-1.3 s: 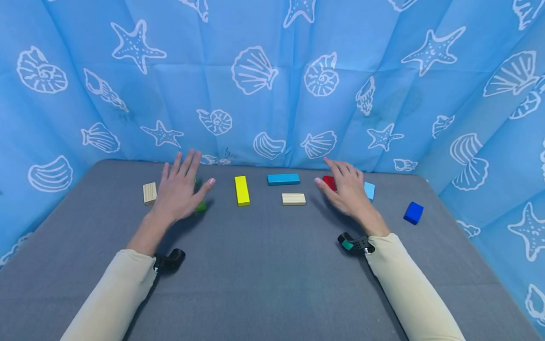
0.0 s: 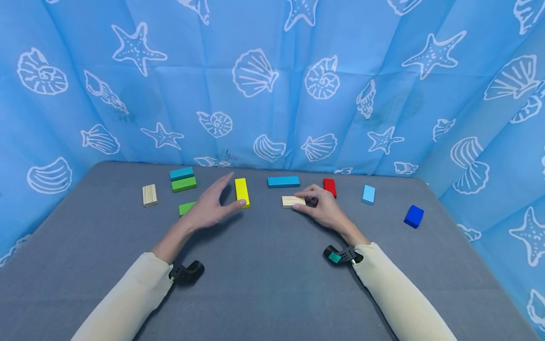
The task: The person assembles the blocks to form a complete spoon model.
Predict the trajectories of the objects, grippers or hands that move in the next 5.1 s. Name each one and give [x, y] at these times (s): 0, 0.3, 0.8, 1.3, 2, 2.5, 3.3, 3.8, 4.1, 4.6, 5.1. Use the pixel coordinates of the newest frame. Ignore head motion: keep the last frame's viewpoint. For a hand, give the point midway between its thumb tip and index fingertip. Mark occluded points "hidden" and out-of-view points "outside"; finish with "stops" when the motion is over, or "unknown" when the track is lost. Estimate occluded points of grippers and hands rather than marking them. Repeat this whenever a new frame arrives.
long yellow block: [242, 192] [242, 192] [243, 192] [251, 200] [264, 225] [270, 230] stops
left hand: [244, 187] [249, 188] [249, 192] [259, 201] [272, 225] [278, 230] [280, 231] [279, 228] [274, 224] stops

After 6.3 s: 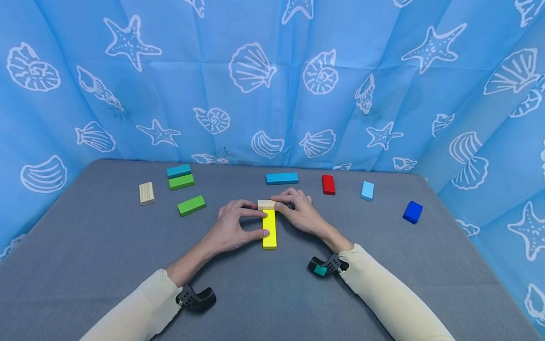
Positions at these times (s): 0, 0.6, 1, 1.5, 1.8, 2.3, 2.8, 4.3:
right hand: [278, 203] [278, 204] [278, 204] [278, 204] [281, 201] [306, 188] [359, 186] [415, 208]

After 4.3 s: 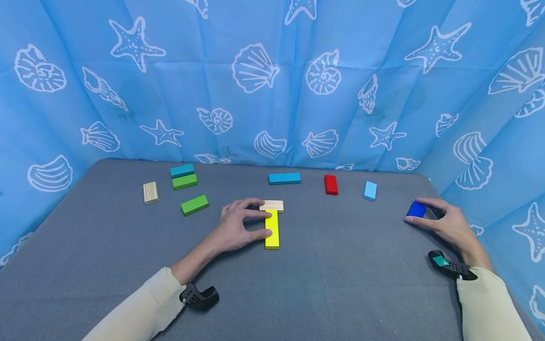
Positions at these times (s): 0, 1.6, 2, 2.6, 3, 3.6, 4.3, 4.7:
dark blue block: [416, 210] [402, 198] [387, 196] [346, 207] [322, 223] [300, 245] [279, 260] [275, 260]
right hand: [418, 208] [406, 198] [391, 196] [350, 206] [326, 222] [302, 244] [281, 257] [276, 258]

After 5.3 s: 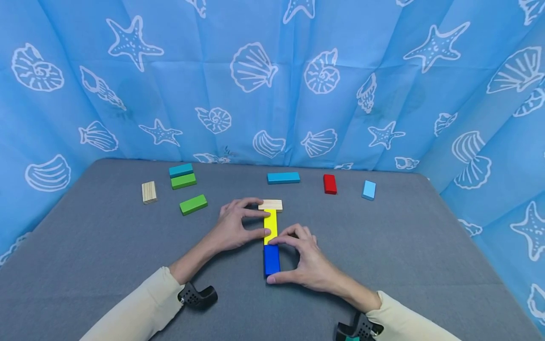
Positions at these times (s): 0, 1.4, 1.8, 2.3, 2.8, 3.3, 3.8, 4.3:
right hand: [273, 259] [304, 220] [334, 199] [370, 188] [379, 187] [376, 188] stops

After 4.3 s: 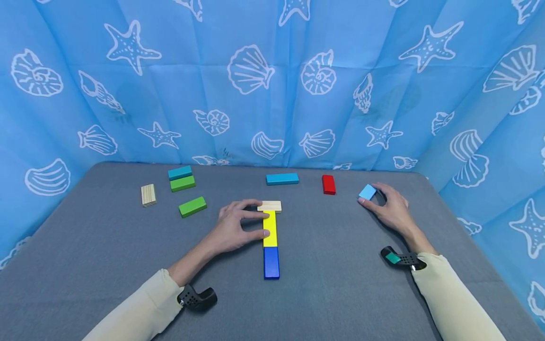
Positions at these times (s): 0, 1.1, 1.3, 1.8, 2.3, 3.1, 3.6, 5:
light blue block: [367, 192] [329, 202] [312, 217] [282, 258] [274, 282] [272, 295] stops
right hand: [373, 191] [335, 203] [317, 217] [286, 256] [276, 280] [274, 295] [272, 298] [278, 277]

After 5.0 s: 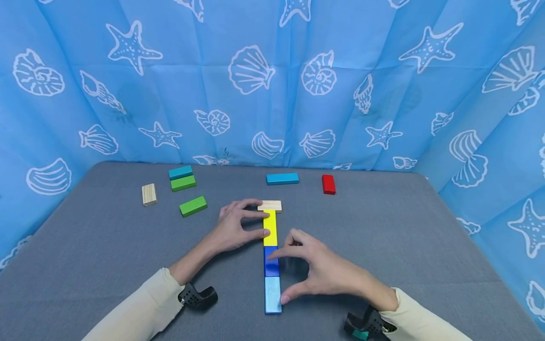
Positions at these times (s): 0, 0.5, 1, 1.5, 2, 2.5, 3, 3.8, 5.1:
right hand: [279, 276] [312, 217] [339, 193] [338, 184] [336, 183] [334, 183] [334, 185] [334, 186] [322, 178]

